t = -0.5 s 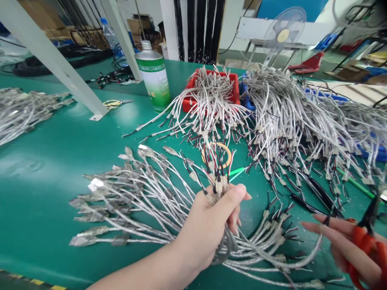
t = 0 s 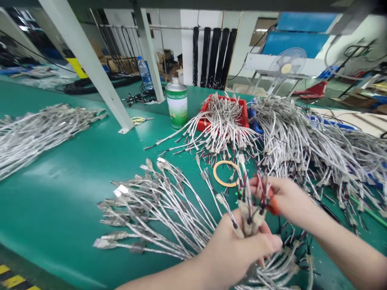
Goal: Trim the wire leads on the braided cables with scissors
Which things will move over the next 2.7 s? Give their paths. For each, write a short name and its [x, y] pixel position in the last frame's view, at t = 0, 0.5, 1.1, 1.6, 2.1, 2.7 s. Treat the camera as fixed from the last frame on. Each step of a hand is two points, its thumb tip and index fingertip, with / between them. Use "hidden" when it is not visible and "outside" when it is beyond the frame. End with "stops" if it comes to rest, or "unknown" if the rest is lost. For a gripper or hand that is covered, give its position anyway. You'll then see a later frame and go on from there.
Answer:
red-handled scissors: [272, 203] [229, 177] [314, 240] [308, 242] [302, 247] [301, 248]
bunch of silver braided cables: [251, 222] [248, 217] [249, 210] [228, 202] [247, 217] [251, 221]
single silver braided cable: hidden hidden [289, 233] [285, 241] [278, 255] [282, 260]
left hand: [293, 245]/[268, 238] [292, 264]/[265, 221] [276, 219]/[261, 211] [258, 205]/[250, 209] [282, 227]/[273, 231] [290, 237]/[276, 238]
right hand: [234, 185]/[235, 188] [212, 174]/[211, 175] [286, 223]/[275, 219] [283, 233]/[274, 240] [278, 250]/[273, 268] [281, 255]/[279, 266]

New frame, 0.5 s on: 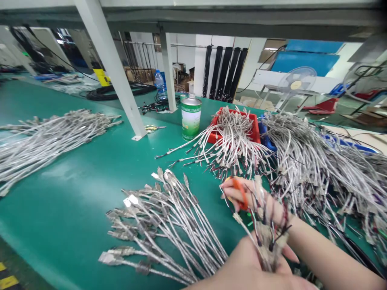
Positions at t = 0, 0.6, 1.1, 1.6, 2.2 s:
red-handled scissors: [241, 195] [347, 285] [340, 286] outside outside
bunch of silver braided cables: [266, 246] [267, 238] [244, 225] [266, 246] [271, 252]
single silver braided cable: hidden [314, 271] [311, 281] outside outside
left hand: outside/[286, 252] [300, 253]/[279, 239] [278, 233]/[268, 235] [309, 264]/[297, 267] [320, 278]/[301, 276]
right hand: [223, 190]/[222, 191] [311, 258]/[296, 250] [309, 271]/[296, 277] outside outside

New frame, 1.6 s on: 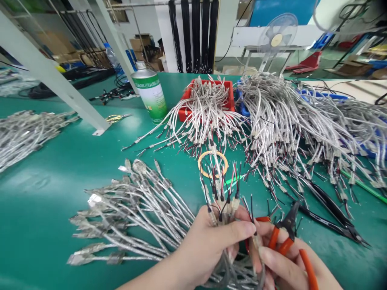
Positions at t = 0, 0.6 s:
left hand: [260, 224]/[251, 228] [268, 235]/[256, 235]
right hand: [258, 247]/[255, 264] [258, 256]/[261, 263]

